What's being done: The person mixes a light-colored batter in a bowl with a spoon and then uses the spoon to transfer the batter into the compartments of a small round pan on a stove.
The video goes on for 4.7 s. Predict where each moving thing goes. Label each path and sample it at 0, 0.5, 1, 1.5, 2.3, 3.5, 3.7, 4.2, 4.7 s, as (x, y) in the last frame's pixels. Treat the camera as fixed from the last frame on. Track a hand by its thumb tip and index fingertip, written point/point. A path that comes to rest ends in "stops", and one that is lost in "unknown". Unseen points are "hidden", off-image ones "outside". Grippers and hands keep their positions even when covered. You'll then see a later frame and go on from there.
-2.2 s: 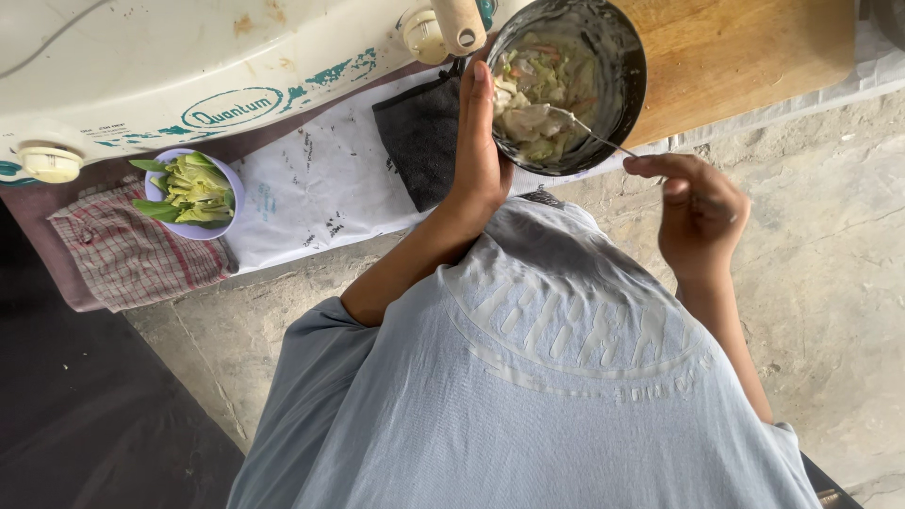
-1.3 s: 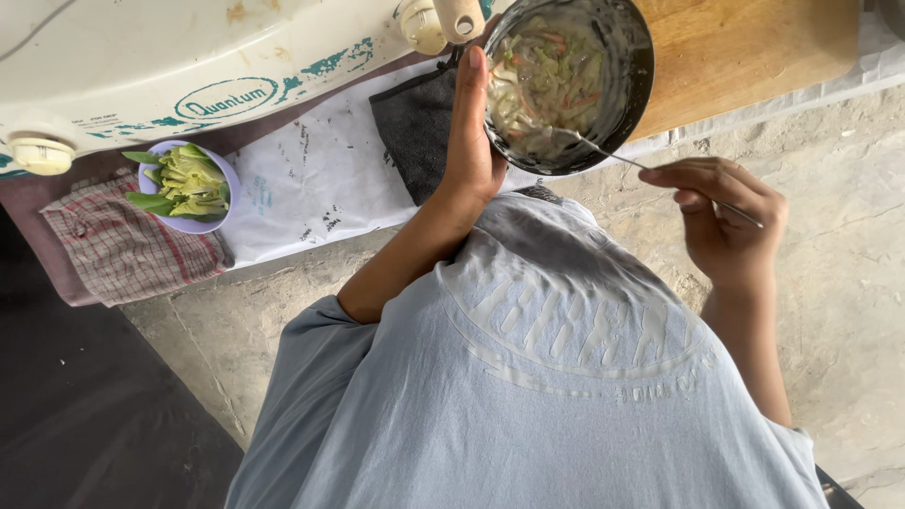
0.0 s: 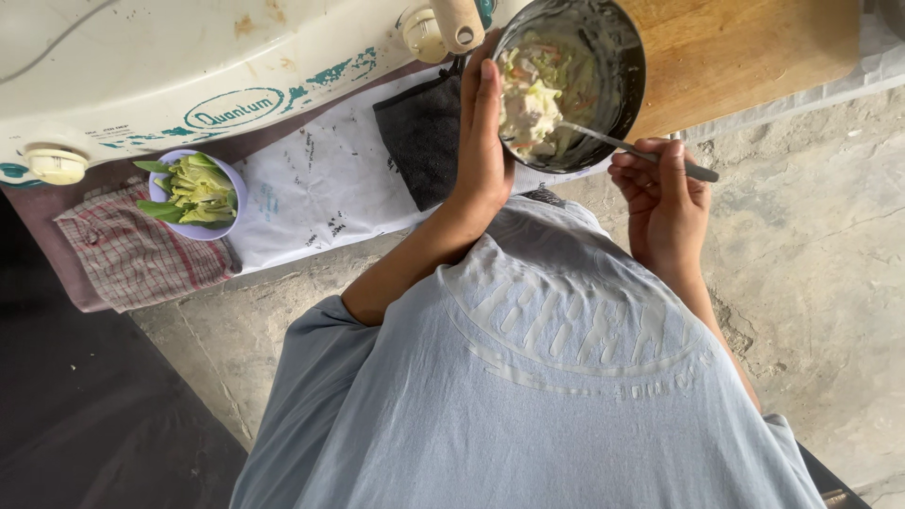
black bowl of batter: (566, 83) (552, 102) (413, 88) outside outside outside outside outside outside
long metal spoon: (611, 140) (610, 168) (559, 94) outside outside outside outside (544, 56) (597, 28)
left hand: (484, 75)/(498, 39) (462, 93)/(479, 75) (310, 102)/(351, 64) outside (255, 9)/outside (244, 29)/outside (263, 28)/outside (288, 27)/outside outside
right hand: (680, 148)/(646, 152) (671, 173)/(645, 182) (620, 149)/(594, 115) outside outside outside outside (611, 68)/(576, 56) (692, 77)/(653, 28)

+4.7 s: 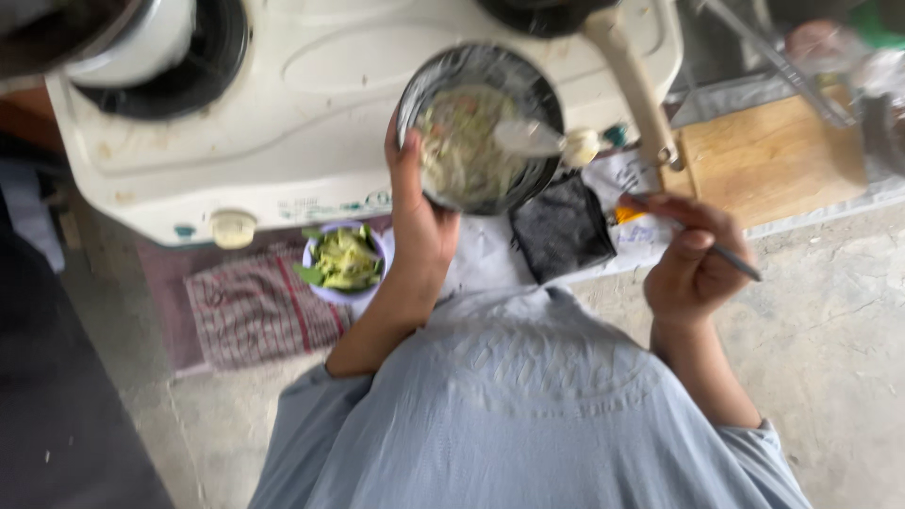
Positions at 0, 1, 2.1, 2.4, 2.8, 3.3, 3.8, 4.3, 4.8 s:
black bowl of batter: (479, 129) (488, 104) (488, 92) (490, 103) (468, 99) (488, 108) (490, 105) (460, 95) (465, 79)
long metal spoon: (624, 197) (544, 195) (586, 146) (577, 164) (553, 165) (555, 140) (567, 165) (532, 163) (586, 108)
left hand: (409, 139)/(406, 109) (422, 113)/(413, 72) (396, 113)/(402, 71) (396, 113)/(403, 66) (404, 123)/(391, 85) (398, 122)/(406, 75) (399, 120)/(401, 75) (401, 118)/(377, 78) (377, 110)/(379, 71)
right hand: (689, 239)/(660, 201) (585, 207)/(567, 201) (638, 131)/(605, 139) (625, 167)/(606, 168) (603, 149)/(573, 162) (618, 156)/(586, 152) (613, 191)/(599, 171) (586, 156)/(555, 164) (662, 95)/(622, 110)

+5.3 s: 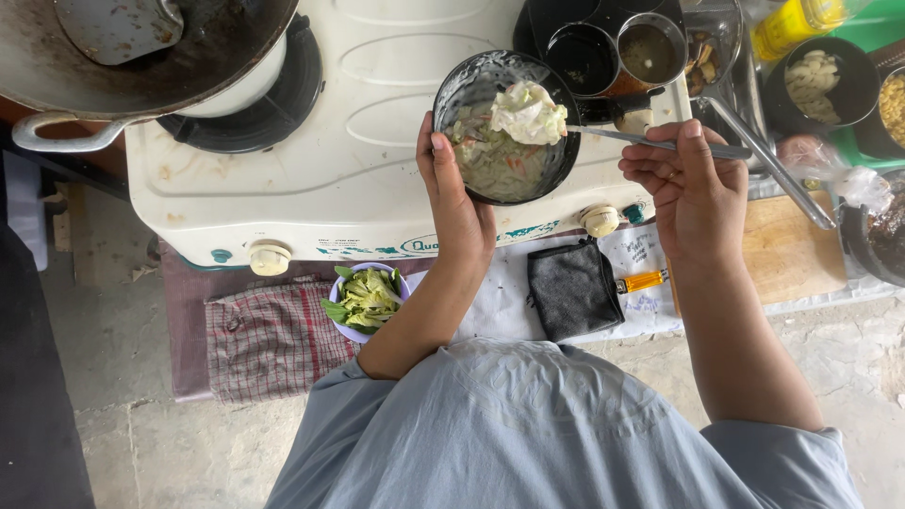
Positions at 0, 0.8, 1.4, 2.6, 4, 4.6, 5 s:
black bowl of batter: (505, 127) (505, 110) (490, 112) (496, 137) (504, 144) (513, 145) (523, 150)
long metal spoon: (622, 136) (708, 68) (718, 57) (704, 76) (695, 78) (689, 56) (768, 52)
left hand: (432, 141)/(430, 117) (438, 128)/(425, 107) (415, 138)/(412, 103) (420, 161)/(427, 121) (432, 162)/(439, 124) (440, 162)/(444, 124) (455, 157)/(453, 134)
right hand: (696, 125)/(660, 139) (790, 53)/(750, 64) (756, 70)/(731, 68) (733, 84)/(718, 82) (721, 80)/(705, 79) (710, 65)/(697, 67) (830, 49)/(790, 54)

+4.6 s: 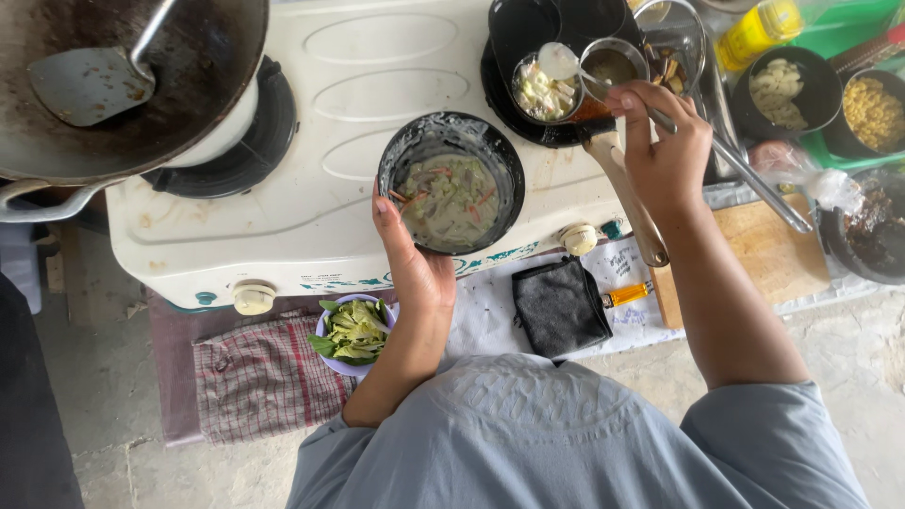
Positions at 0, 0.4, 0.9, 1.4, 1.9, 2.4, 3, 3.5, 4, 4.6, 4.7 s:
black bowl of batter: (451, 182) (465, 184) (491, 194) (477, 182) (458, 181) (448, 171) (492, 125) (462, 106) (402, 152) (398, 177) (404, 178)
long metal spoon: (608, 91) (679, 83) (567, 246) (556, 242) (547, 230) (535, 206) (613, 116) (663, 62) (634, 95) (625, 97) (613, 109)
left hand: (377, 205)/(387, 165) (396, 197)/(399, 172) (417, 192)/(426, 161) (415, 195)/(411, 161) (407, 207)/(384, 175) (412, 197)/(378, 173) (446, 151)/(412, 122) (427, 133)/(383, 113) (349, 201)/(320, 173) (345, 221)/(322, 197) (351, 221)/(328, 198)
right hand: (627, 99)/(618, 100) (731, 80)/(699, 85) (590, 243)/(577, 246) (583, 246)/(573, 248) (566, 235)/(560, 236) (573, 181)/(551, 199) (677, 88)/(646, 111) (737, 41)/(701, 60) (671, 95)/(649, 99) (644, 108)/(632, 105) (639, 114)/(627, 110)

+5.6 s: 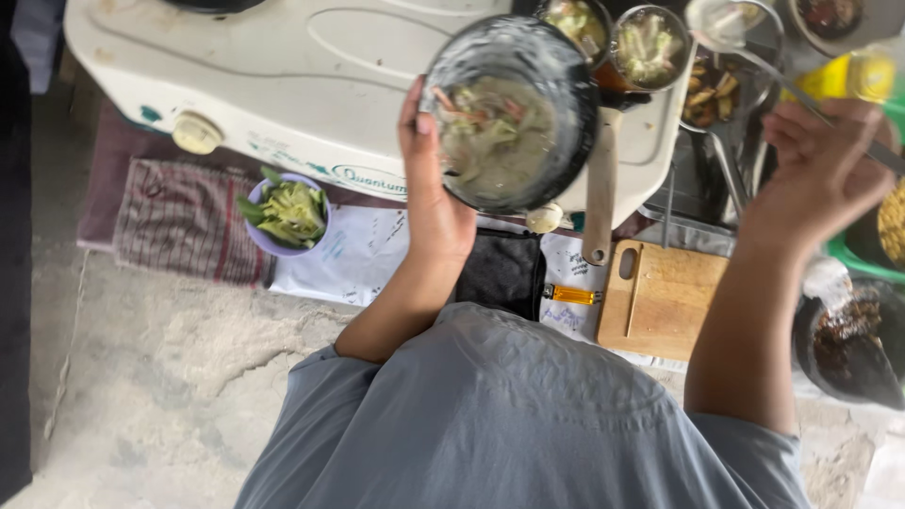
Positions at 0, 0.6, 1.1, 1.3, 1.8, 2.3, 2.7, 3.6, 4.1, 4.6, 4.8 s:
black bowl of batter: (509, 115) (539, 142) (554, 153) (550, 151) (549, 149) (513, 147) (512, 148) (515, 151) (513, 152) stops
long metal spoon: (799, 95) (654, 152) (642, 159) (635, 160) (645, 155) (721, 105) (714, 109) (723, 98) (729, 97) (728, 95) (718, 97)
left hand: (419, 125)/(417, 83) (483, 161)/(464, 109) (512, 175)/(485, 123) (503, 170)/(480, 116) (494, 162)/(476, 115) (449, 162)/(435, 125) stops
right hand: (860, 113)/(807, 112) (704, 130)/(670, 165) (700, 146)/(660, 168) (698, 153)/(657, 172) (722, 153)/(682, 168) (753, 121)/(736, 116) (735, 129)/(726, 122) (744, 112)/(734, 106) (743, 113)/(738, 107) (735, 105)/(730, 98) (730, 107)/(724, 100)

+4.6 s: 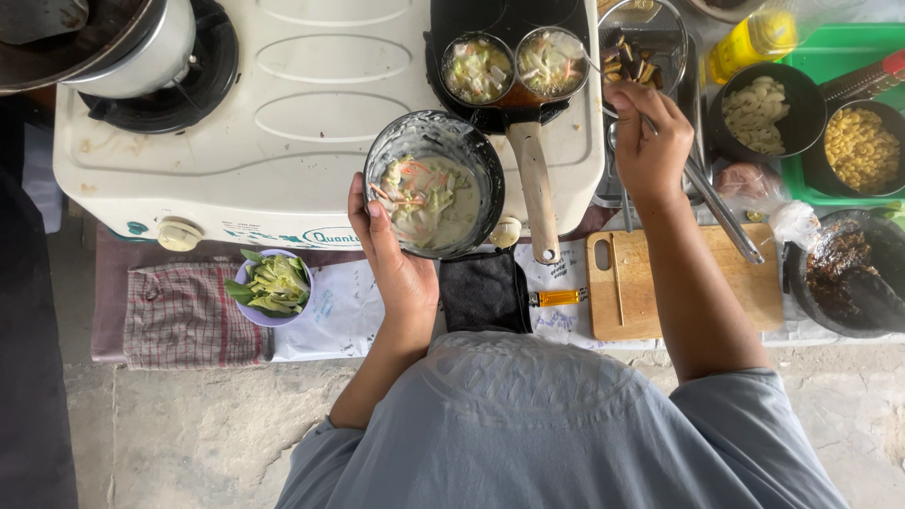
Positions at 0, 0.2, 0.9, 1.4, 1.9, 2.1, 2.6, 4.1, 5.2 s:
black bowl of batter: (434, 184) (437, 184) (440, 177) (453, 176) (454, 164) (454, 161) (461, 157) (477, 149) (419, 161)
long metal spoon: (614, 82) (606, 86) (634, 87) (538, 174) (563, 191) (563, 188) (546, 189) (645, 109) (643, 74)
left hand: (369, 207)/(359, 175) (371, 206)/(362, 174) (375, 198)/(367, 166) (397, 194)/(385, 156) (397, 182)/(387, 147) (409, 182)/(390, 149) (405, 191)/(390, 152) (410, 173)/(401, 140) (357, 193)/(349, 160)
right hand: (623, 90)/(617, 84) (619, 92)/(612, 87) (710, 94)/(666, 98) (571, 176)/(557, 179) (593, 191)/(586, 198) (595, 186)/(584, 199) (581, 206)/(575, 190) (726, 97)/(689, 117) (674, 79)/(661, 80)

